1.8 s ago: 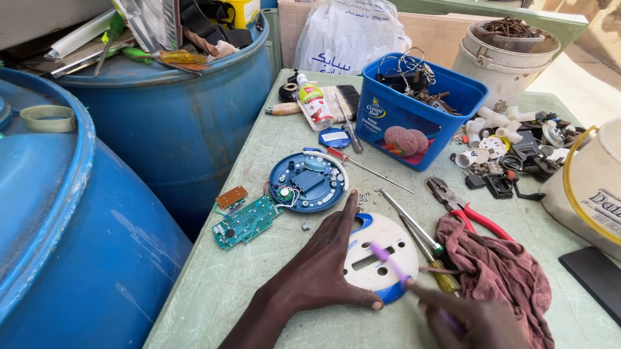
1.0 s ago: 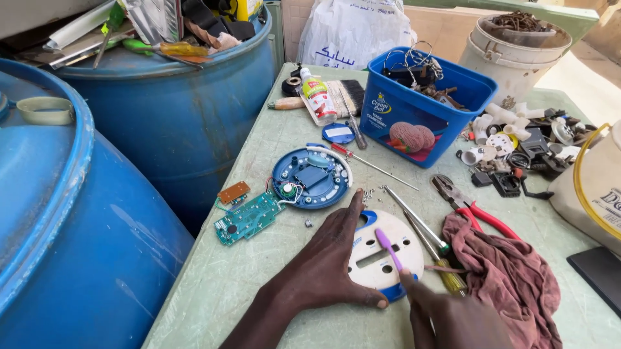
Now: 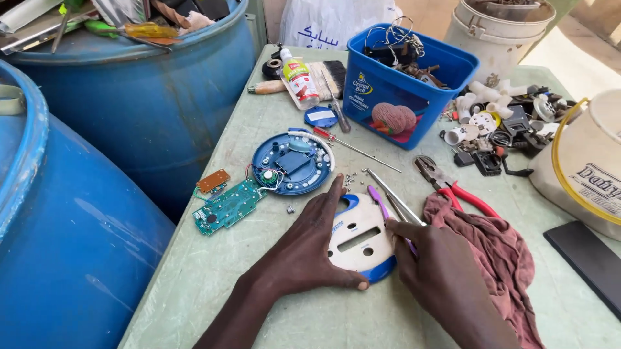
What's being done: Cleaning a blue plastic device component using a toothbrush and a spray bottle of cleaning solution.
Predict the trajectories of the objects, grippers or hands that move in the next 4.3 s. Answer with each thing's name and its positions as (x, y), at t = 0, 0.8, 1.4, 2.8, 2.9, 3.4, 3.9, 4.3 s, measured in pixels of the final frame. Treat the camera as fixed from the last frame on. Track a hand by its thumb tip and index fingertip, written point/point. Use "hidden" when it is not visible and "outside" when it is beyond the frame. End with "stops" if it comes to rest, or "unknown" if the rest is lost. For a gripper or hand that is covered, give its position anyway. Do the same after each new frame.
blue and white round plastic casing: (360, 238) (367, 242) (363, 245) (376, 249) (376, 245) (364, 230) (364, 222) (360, 186)
purple toothbrush: (390, 219) (389, 254) (480, 191) (497, 201) stops
dusty pink cloth rag: (493, 254) (493, 254) (493, 254) (414, 224) (413, 215) (399, 163) (399, 146) (372, 204)
left hand: (369, 294)/(340, 176) (372, 295)/(342, 175) (349, 225)/(342, 190) (373, 226)/(389, 210) (367, 215)/(387, 195) (344, 200)/(367, 175) (346, 205)/(364, 173) (314, 181)/(339, 162)
right hand: (403, 250)/(389, 229) (413, 294)/(393, 258) (502, 203)/(495, 201) (406, 240)/(413, 220) (393, 241)/(401, 227) (388, 175)/(401, 182) (396, 149)/(404, 169) (326, 219)/(339, 226)

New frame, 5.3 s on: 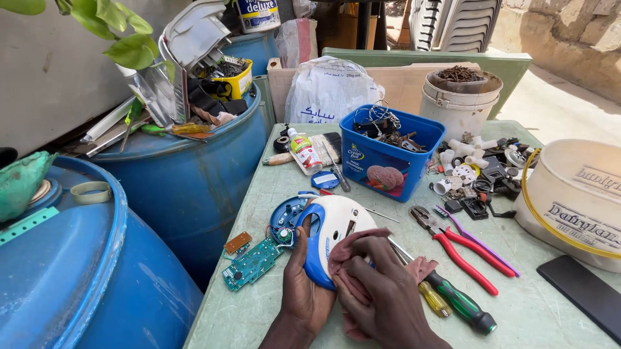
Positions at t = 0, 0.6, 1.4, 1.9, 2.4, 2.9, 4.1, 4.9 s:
blue and white round plastic casing: (335, 238) (337, 242) (333, 239) (341, 244) (346, 267) (340, 263) (374, 283) (366, 236)
dusty pink cloth rag: (355, 257) (356, 274) (371, 264) (359, 301) (367, 283) (359, 278) (409, 270) (413, 256)
left hand: (297, 228)/(315, 207) (301, 230)/(324, 210) (294, 226)/(310, 207) (306, 227)/(332, 209) (315, 234)/(351, 219) (303, 227)/(344, 209) (362, 253)/(383, 243) (343, 211)/(359, 202)
right hand: (333, 280)/(342, 271) (349, 262)/(352, 264) (364, 245)/(369, 244) (335, 281)/(335, 281) (344, 221)/(357, 230) (332, 216)/(345, 224) (389, 202)/(384, 222) (414, 195)/(404, 207)

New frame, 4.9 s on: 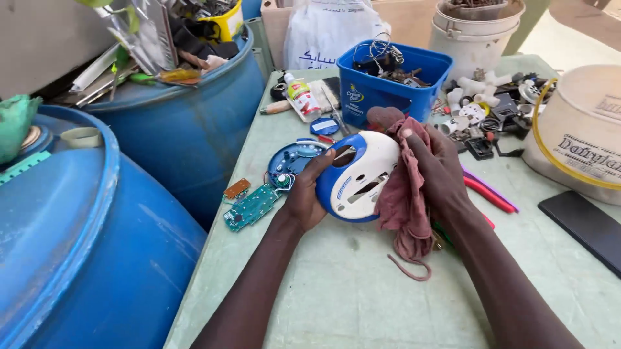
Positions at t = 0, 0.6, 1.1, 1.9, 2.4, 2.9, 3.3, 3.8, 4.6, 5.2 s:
blue and white round plastic casing: (358, 176) (344, 171) (329, 165) (310, 172) (309, 173) (308, 172) (314, 159) (296, 157) stops
dusty pink cloth rag: (406, 194) (390, 189) (378, 181) (372, 189) (345, 189) (336, 202) (331, 198) (363, 211) (328, 215) (341, 196)
left hand: (334, 151)/(352, 143) (316, 154)/(306, 132) (324, 160)/(291, 139) (259, 155)/(300, 135) (270, 157)/(285, 127) (275, 155)/(290, 132) (268, 146)/(305, 128) (245, 149)/(286, 121) (259, 154)/(285, 122) (258, 145)/(290, 116)
right hand: (408, 131)/(397, 144) (374, 149)/(384, 134) (357, 165)/(370, 152) (365, 164)/(362, 149) (345, 201)/(333, 179) (330, 214)/(325, 198) (327, 214)/(320, 197) (357, 184)/(347, 177) (322, 205)/(310, 187) (344, 182)/(339, 167)

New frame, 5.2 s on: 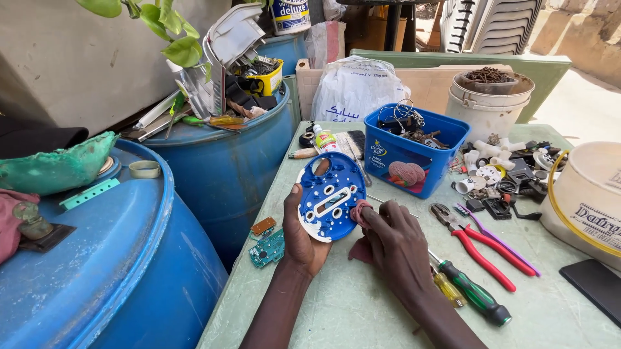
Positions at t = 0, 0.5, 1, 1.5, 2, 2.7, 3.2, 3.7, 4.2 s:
blue and white round plastic casing: (331, 198) (329, 201) (338, 210) (352, 214) (356, 218) (359, 220) (357, 223) (338, 212) (366, 235)
dusty pink cloth rag: (363, 238) (356, 254) (377, 256) (383, 205) (381, 209) (401, 219) (396, 236) (416, 240) (421, 254)
left hand: (297, 185)/(323, 163) (295, 185)/(320, 171) (305, 187)/(334, 179) (326, 195)/(352, 182) (338, 199)/(356, 188) (341, 199)/(341, 198) (350, 196)/(341, 193) (322, 196)/(316, 195) (351, 206)/(347, 207)
right hand: (366, 225)/(362, 211) (363, 248)/(350, 231) (374, 237)/(361, 220) (376, 229)/(371, 202) (377, 228)/(365, 213) (413, 225)/(393, 209) (401, 232)/(376, 209) (428, 217)/(410, 209) (397, 221)/(393, 216)

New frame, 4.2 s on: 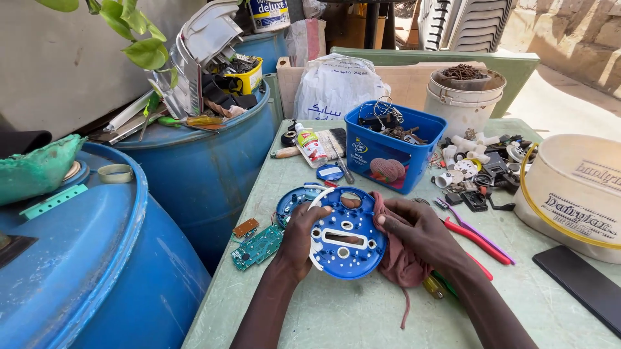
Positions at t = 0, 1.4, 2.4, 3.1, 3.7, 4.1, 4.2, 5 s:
blue and white round plastic casing: (346, 234) (315, 188) (300, 188) (321, 193) (323, 202) (305, 194) (311, 196) (339, 210)
dusty pink cloth rag: (400, 250) (354, 254) (344, 280) (363, 246) (353, 250) (368, 265) (382, 246) (379, 262)
left hand: (330, 206)/(327, 207) (284, 192)/(298, 182) (270, 193)/(285, 179) (288, 188)/(312, 181) (290, 183)/(327, 197) (272, 165)/(295, 182) (277, 173)/(305, 187) (302, 193)/(328, 197)
right hand: (376, 218)/(372, 214) (359, 232)/(342, 225) (340, 256)/(322, 231) (373, 219)/(363, 198) (357, 240)/(342, 228) (366, 228)/(354, 220) (390, 203)/(383, 191) (376, 216)/(370, 197)

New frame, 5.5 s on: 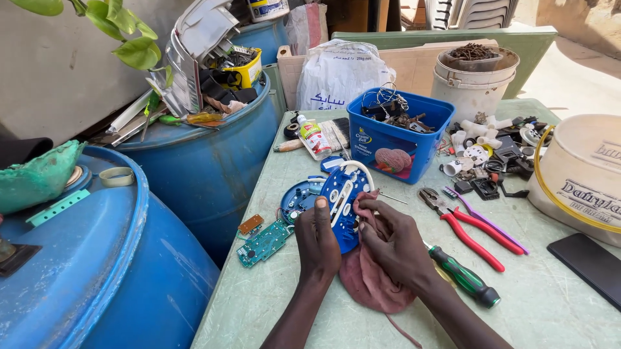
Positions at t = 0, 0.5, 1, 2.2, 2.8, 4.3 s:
blue and white round plastic casing: (345, 206) (341, 205) (354, 212) (366, 211) (344, 206) (349, 218)
dusty pink cloth rag: (371, 271) (382, 265) (396, 254) (395, 276) (422, 245) (400, 264)
left hand: (319, 199)/(328, 236) (300, 188)/(342, 198) (315, 190)/(351, 204) (354, 205)/(358, 244) (298, 191)/(337, 194) (311, 191)/(351, 210)
right hand: (362, 226)/(355, 203) (382, 211)/(381, 198) (386, 203)/(378, 196) (377, 215)/(368, 217) (434, 188)/(430, 187) (383, 223)/(374, 219)

